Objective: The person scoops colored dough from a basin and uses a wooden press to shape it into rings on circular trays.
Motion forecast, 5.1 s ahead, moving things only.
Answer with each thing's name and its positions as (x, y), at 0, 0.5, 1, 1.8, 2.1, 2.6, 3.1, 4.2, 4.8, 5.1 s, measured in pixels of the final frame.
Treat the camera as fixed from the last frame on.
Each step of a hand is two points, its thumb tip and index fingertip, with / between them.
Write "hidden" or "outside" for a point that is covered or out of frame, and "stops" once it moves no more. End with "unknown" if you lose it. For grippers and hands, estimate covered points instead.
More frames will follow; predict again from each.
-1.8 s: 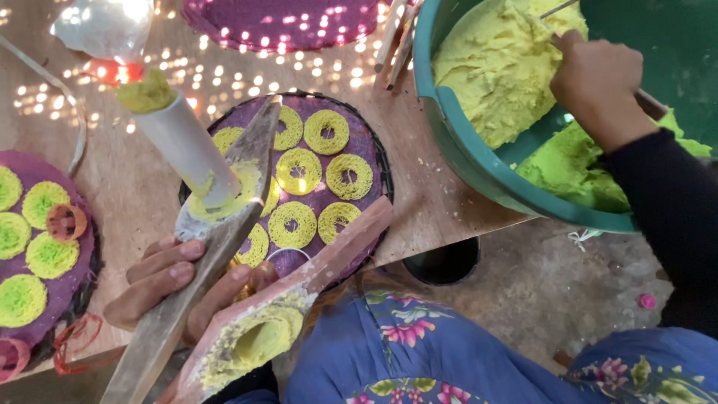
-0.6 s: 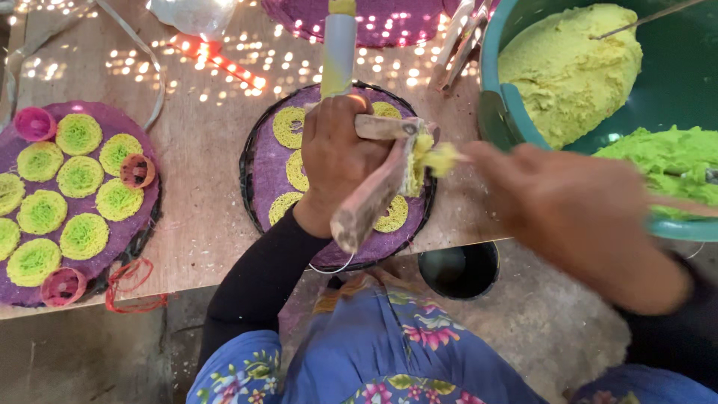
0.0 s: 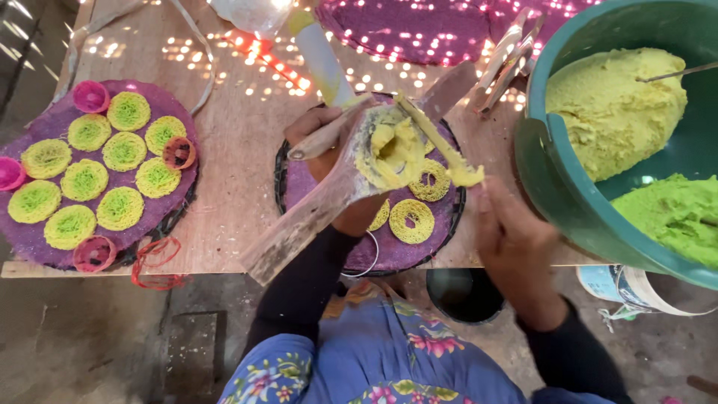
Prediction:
wooden press half with brass barrel: (381, 146) (383, 134) (379, 115) (339, 129) (366, 198) (384, 244) (365, 222) (369, 237) (349, 218) (327, 228)
wooden plunger with white shaft: (337, 95) (323, 88) (324, 67) (441, 232) (495, 206) (459, 228) (408, 194) (396, 218) (396, 209) (370, 220)
long flat wooden spatula: (466, 174) (469, 203) (510, 217) (619, 140) stops
left hand: (376, 108)/(391, 106) (381, 97)/(384, 87) (376, 115)/(374, 103) (352, 147)/(366, 119) (378, 202)/(364, 174) (404, 268)/(395, 238) (363, 248)/(358, 193) (255, 179)/(289, 200) (266, 175)/(293, 195) (238, 186)/(268, 203)
right hand: (486, 199)/(489, 180) (476, 219)/(472, 201) (531, 226)/(528, 212) (492, 214)/(454, 200) (519, 212)/(493, 180) (440, 280)/(462, 189) (453, 250)/(422, 259) (448, 238)/(455, 245) (443, 231)/(478, 239) (418, 241)/(446, 250)

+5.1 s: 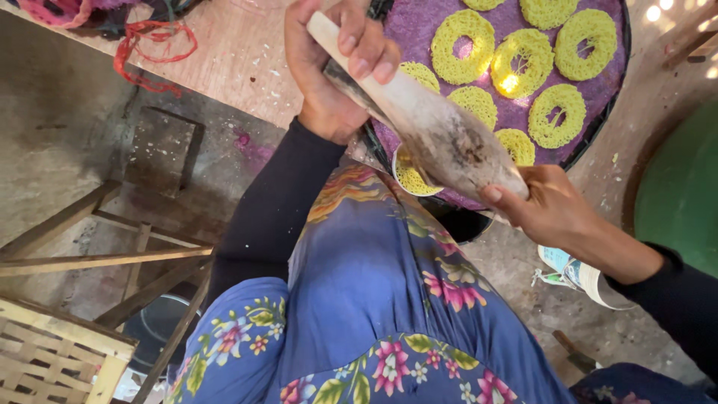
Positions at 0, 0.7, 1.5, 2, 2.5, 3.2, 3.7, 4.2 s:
wooden press half with brass barrel: (387, 121) (463, 121) (256, 74) (317, 99) outside outside hidden hidden
wooden plunger with white shaft: (447, 137) (524, 111) (247, 1) (345, 70) outside outside hidden hidden
pink-stained wooden press half with black nozzle: outside outside outside outside outside outside outside (516, 217)
pink-stained wooden plunger: outside outside outside outside outside outside outside (570, 214)
thin white ring mold: (420, 168) (420, 168) (437, 148) outside outside (631, 3) stops
left hand: outside/(338, 52) (468, 157)/(493, 109) (339, 60)/(297, 2) (388, 109)/(370, 65) (385, 74)/(369, 41) (372, 129)/(361, 131) (491, 5)/outside outside/(472, 26)
right hand: (488, 190)/(504, 208) (572, 185)/(535, 207) (440, 178)/(447, 99) outside outside (680, 22)/outside (683, 154)/(614, 126) (554, 192)/(511, 221)

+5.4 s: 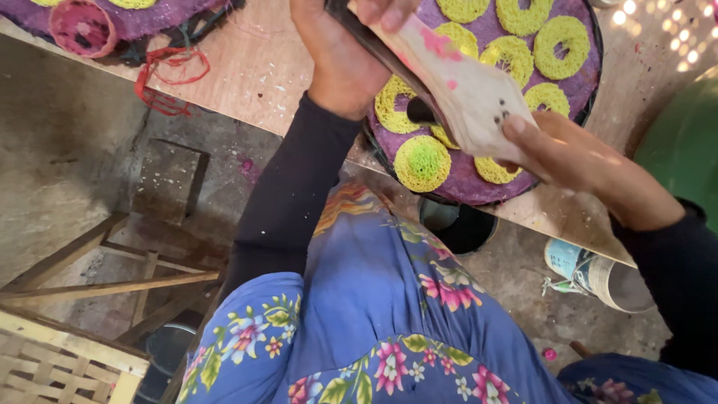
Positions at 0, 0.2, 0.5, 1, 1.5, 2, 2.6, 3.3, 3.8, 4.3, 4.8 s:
pink-stained wooden press half with black nozzle: (432, 110) (423, 100) (416, 89) (438, 80) (410, 80) outside (607, 297) outside (624, 274) (500, 221) (596, 252)
pink-stained wooden plunger: (477, 103) (466, 91) (457, 84) (482, 69) (525, 133) outside outside outside outside (648, 7) outside
left hand: outside/(347, 12) outside outside outside (515, 139)/(534, 112) (548, 184)/(556, 173) (517, 284)/(564, 262) (448, 101)/(495, 65) (383, 94)/(424, 44) (377, 7)/(382, 51) (419, 33)/(424, 74)
right hand: (511, 128)/(516, 161) (499, 110)/(507, 154) (483, 107)/(491, 144) (503, 99)/(498, 123) (536, 104)/(564, 79) (688, 148)/outside outside outside outside outside outside

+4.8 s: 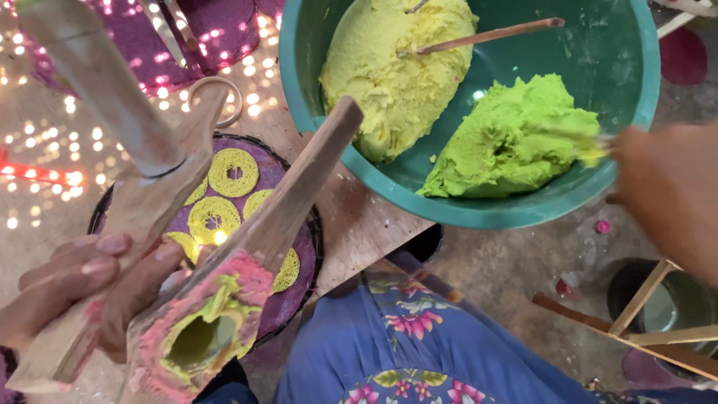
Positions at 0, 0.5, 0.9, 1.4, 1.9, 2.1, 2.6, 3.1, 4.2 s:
pink-stained wooden press half with black nozzle: (202, 334) (171, 369) (158, 371) (222, 306) (305, 201) (282, 198) (258, 161) (85, 200) (241, 270)
pink-stained wooden plunger: (157, 185) (114, 213) (104, 218) (127, 200) (202, 145) (168, 142) (184, 138) (225, 117) (333, 193)
dough knife with dark brown handle: (606, 143) (610, 98) (595, 129) (536, 151) (399, 164) (414, 231) (372, 189) (540, 124) hidden
left hand: (128, 257)/(174, 256) (118, 290)/(156, 282) (109, 304)/(145, 292) (158, 280)/(159, 258) (289, 171)/(279, 163) (250, 151)/(239, 153) (234, 130)/(220, 133) (152, 132)/(140, 127) (274, 275)/(246, 245)
right hand: (608, 154)/(621, 161) (537, 120)/(554, 132) (519, 161)/(529, 166) (543, 168)/(544, 161) (429, 185)/(413, 159) (371, 229)/(344, 193) (373, 204)/(374, 188) (448, 224)/(441, 186) (326, 251)/(321, 146)

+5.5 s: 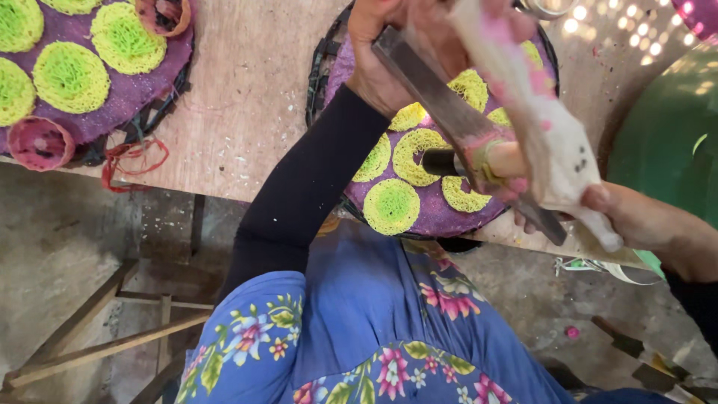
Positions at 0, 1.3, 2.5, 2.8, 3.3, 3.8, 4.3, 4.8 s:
pink-stained wooden press half with black nozzle: (477, 157) (556, 121) (431, 126) (416, 131) (389, 135) (400, 135) (435, 147) (469, 131)
pink-stained wooden plunger: (552, 151) (655, 148) (517, 111) (476, 102) (438, 117) (468, 127) (482, 134) (539, 128)
round purple tray with yellow dough rings: (435, 112) (429, 90) (403, 82) stops
left hand: outside (431, 144)/(416, 106) outside outside/(316, 26) (207, 16)/(269, 34) (205, 12)/(285, 41) (310, 13)/(337, 8) outside/(364, 19)
right hand: (590, 185)/(527, 200) (646, 196)/(550, 158) (560, 178)/(495, 152) (543, 131)/(508, 166) (500, 136)/(491, 156) (533, 169)/(510, 149) (519, 165)/(523, 188) (566, 172)/(520, 156)

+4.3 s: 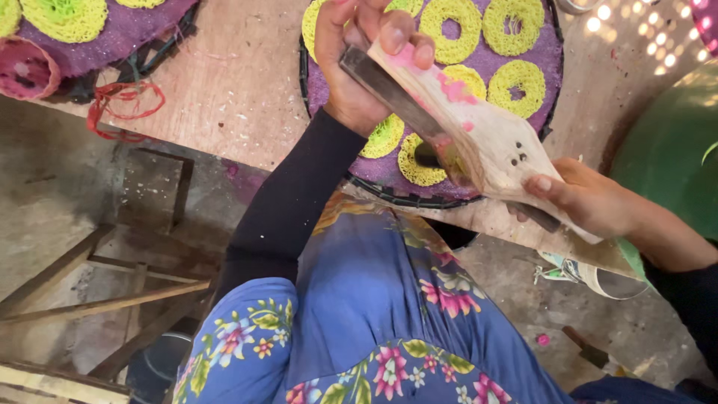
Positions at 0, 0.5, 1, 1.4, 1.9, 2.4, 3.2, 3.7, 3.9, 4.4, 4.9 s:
pink-stained wooden press half with black nozzle: (451, 155) (490, 143) (597, 147) (594, 146) (488, 134) (421, 138) (368, 123) (431, 157) (431, 163) (483, 154) (559, 141)
pink-stained wooden plunger: (499, 146) (551, 145) (678, 185) (683, 165) (554, 135) (476, 121) (426, 120) (478, 147) (475, 153) (542, 157) (639, 156)
round purple tray with yellow dough rings: (432, 79) (432, 79) (427, 68) (442, 88) (433, 94) (433, 94) (433, 94) (433, 94) (433, 94) (433, 94) (425, 89)
left hand: (343, 4)/(375, 3) outside/(402, 19) (446, 204)/(457, 189) (376, 216)/(393, 207) (352, 103)/(353, 73) (244, 4)/(316, 29) outside/(256, 25) (310, 22)/(341, 67) (308, 34)/(340, 72) (359, 81)/(364, 80) (410, 232)/(426, 221)
right hand: (526, 178)/(523, 199) (577, 191)/(526, 169) (684, 237)/(604, 161) (676, 235)/(587, 164) (583, 199)/(517, 167) (532, 152)/(486, 172) (470, 152)/(467, 142) (520, 174)/(517, 197) (505, 175)/(512, 203) (565, 200)/(519, 185) (645, 213)/(572, 174)

